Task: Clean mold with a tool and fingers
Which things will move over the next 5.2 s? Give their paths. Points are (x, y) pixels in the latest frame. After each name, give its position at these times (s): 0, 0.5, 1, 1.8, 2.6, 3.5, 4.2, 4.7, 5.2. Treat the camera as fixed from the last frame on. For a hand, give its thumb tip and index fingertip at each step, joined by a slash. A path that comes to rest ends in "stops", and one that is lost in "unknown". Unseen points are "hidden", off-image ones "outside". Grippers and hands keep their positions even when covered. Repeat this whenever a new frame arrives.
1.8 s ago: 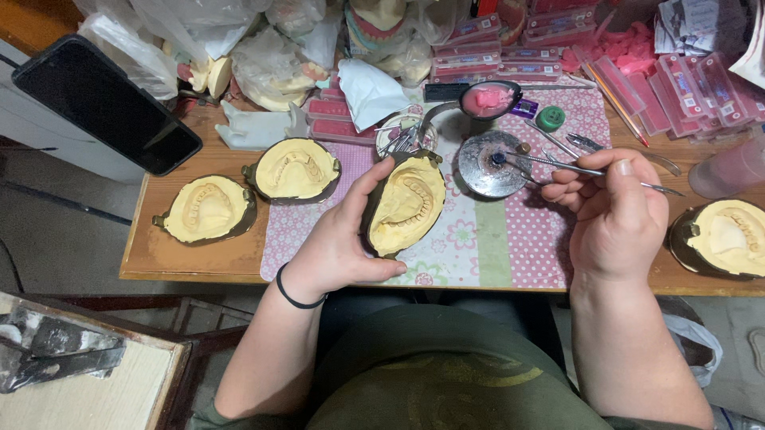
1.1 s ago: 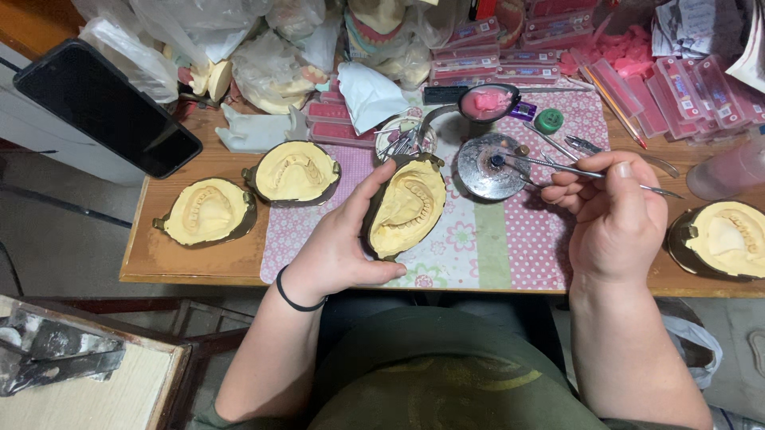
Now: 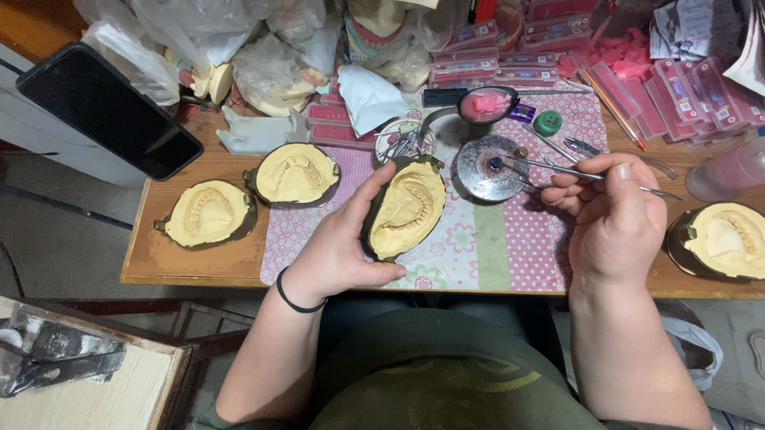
thin metal dental carving tool: (592, 177) (591, 176) (592, 177) (591, 177) (591, 177) (590, 177) (498, 247) stops
right hand: (617, 163)/(586, 168) (615, 163)/(584, 166) (617, 164)/(584, 167) (619, 163)/(586, 169) (618, 164)/(587, 168) (616, 164)/(585, 169) (512, 249)/(493, 245) stops

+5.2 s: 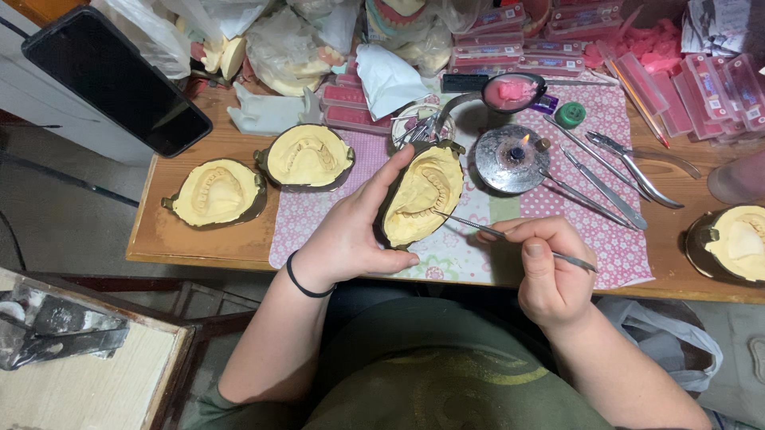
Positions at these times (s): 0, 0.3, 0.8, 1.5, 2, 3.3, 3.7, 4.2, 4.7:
thin metal dental carving tool: (515, 239) (503, 249) (475, 240) (482, 213) (493, 221) (519, 230) (519, 229) (513, 221) (512, 220)
right hand: (532, 240)/(511, 236) (514, 253)/(500, 248) (466, 236)/(480, 250) (464, 197)/(457, 219) (482, 208)/(464, 218) (513, 226)/(495, 226) (512, 223)/(494, 227) (497, 214)/(483, 220) (496, 207)/(481, 221)

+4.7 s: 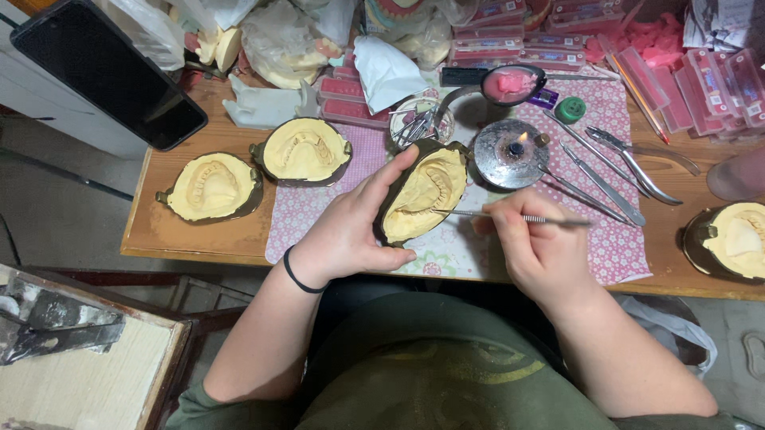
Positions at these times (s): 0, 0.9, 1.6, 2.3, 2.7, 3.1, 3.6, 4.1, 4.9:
thin metal dental carving tool: (512, 216) (484, 274) (510, 259) (497, 268) (494, 274) (492, 275) (497, 269) (519, 255) (558, 246)
left hand: (409, 261)/(411, 154) (411, 262)/(415, 155) (409, 262)/(415, 158) (409, 263)/(417, 159) (409, 263)/(417, 159) (409, 263)/(417, 159) (409, 263)/(415, 158) (409, 262)/(413, 156) (407, 275)/(398, 161)
right hand: (496, 203)/(480, 217) (472, 287)/(464, 271) (506, 264)/(487, 247) (491, 272)/(480, 263) (486, 280)/(478, 270) (483, 284)/(474, 272) (491, 277)/(477, 264) (520, 256)/(502, 246) (537, 235)/(516, 217)

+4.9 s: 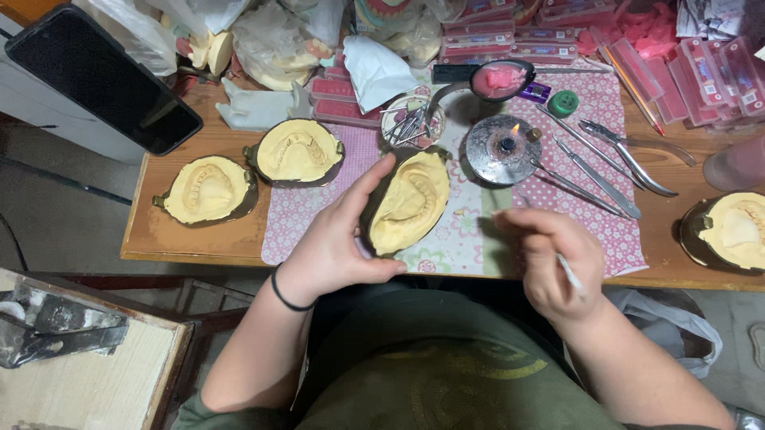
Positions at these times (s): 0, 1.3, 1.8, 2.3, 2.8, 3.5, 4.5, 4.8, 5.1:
yellow plaster dental mold in metal flask: (406, 202) (382, 202) (386, 207) stops
thin metal dental carving tool: (550, 241) (473, 214) (510, 183) (537, 185) (529, 189) (511, 184) (556, 217) (540, 197) (536, 197)
small ivory denture tooth: (460, 213) hidden hidden hidden (443, 195) (452, 198) (435, 196) (452, 212) (448, 207)
left hand: (401, 273)/(389, 160) (366, 261)/(355, 178) (403, 241)/(396, 177) (458, 205)/(467, 195) (446, 198)/(441, 190) (444, 196)/(448, 185) (435, 197)/(433, 192) (453, 213)/(450, 206) (446, 209)/(448, 203)
right hand: (529, 230)/(508, 213) (465, 218)/(466, 227) (468, 207)/(499, 202) (470, 201)/(514, 183) (456, 202)/(509, 187) (459, 197)/(500, 189) (497, 225)/(527, 237) (457, 218)/(504, 242) (454, 211)/(498, 231)

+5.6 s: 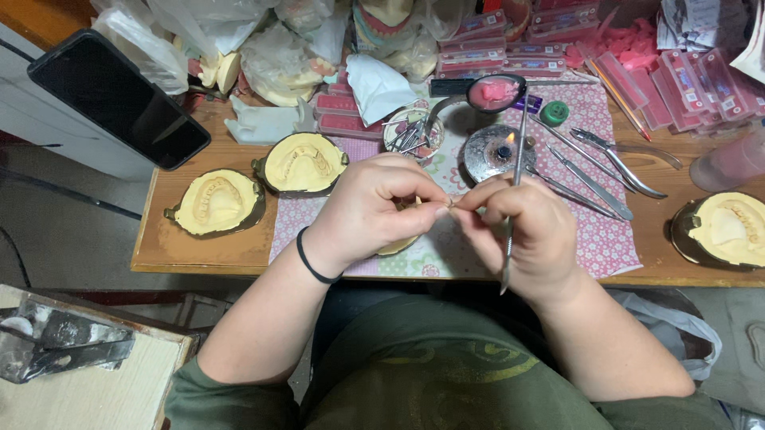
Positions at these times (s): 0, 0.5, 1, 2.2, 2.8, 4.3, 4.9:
thin metal dental carving tool: (515, 191) (580, 192) (540, 210) (553, 220) (632, 166) stops
left hand: (444, 208)/(444, 205) (397, 192)/(407, 189) (388, 217)/(393, 219) (406, 229)/(406, 232) (402, 230)/(407, 229) (397, 219)/(407, 219) (403, 272)/(399, 237)
right hand: (459, 210)/(487, 225) (572, 217)/(523, 211) (546, 218)/(536, 220) (557, 233)/(552, 220) (655, 165)/(663, 146) (537, 199)/(535, 196) (536, 198)/(534, 197)

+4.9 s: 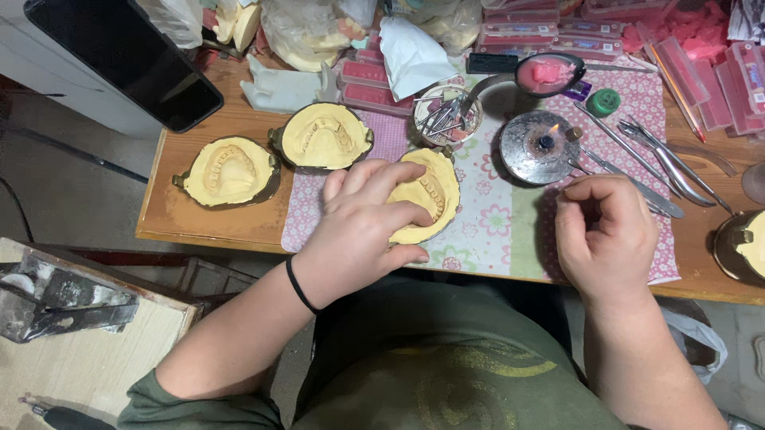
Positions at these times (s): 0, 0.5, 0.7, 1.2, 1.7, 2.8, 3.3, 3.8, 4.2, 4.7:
left hand: (423, 265)/(422, 229) (428, 258)/(426, 230) (430, 258)/(423, 226) (436, 262)/(423, 201) (422, 253)/(420, 195) (378, 208)/(381, 192) (389, 203)/(383, 185) (397, 197)/(396, 190) (419, 206)/(423, 195) (464, 282)/(440, 133)
right hand: (574, 199)/(574, 198) (572, 203)/(573, 200) (569, 203)/(574, 200) (472, 307)/(482, 244) (499, 320)/(495, 317) (494, 285)/(502, 272) (498, 276)/(505, 269) (526, 235)/(552, 249) (665, 284)/(539, 231) (710, 348)/(689, 152)

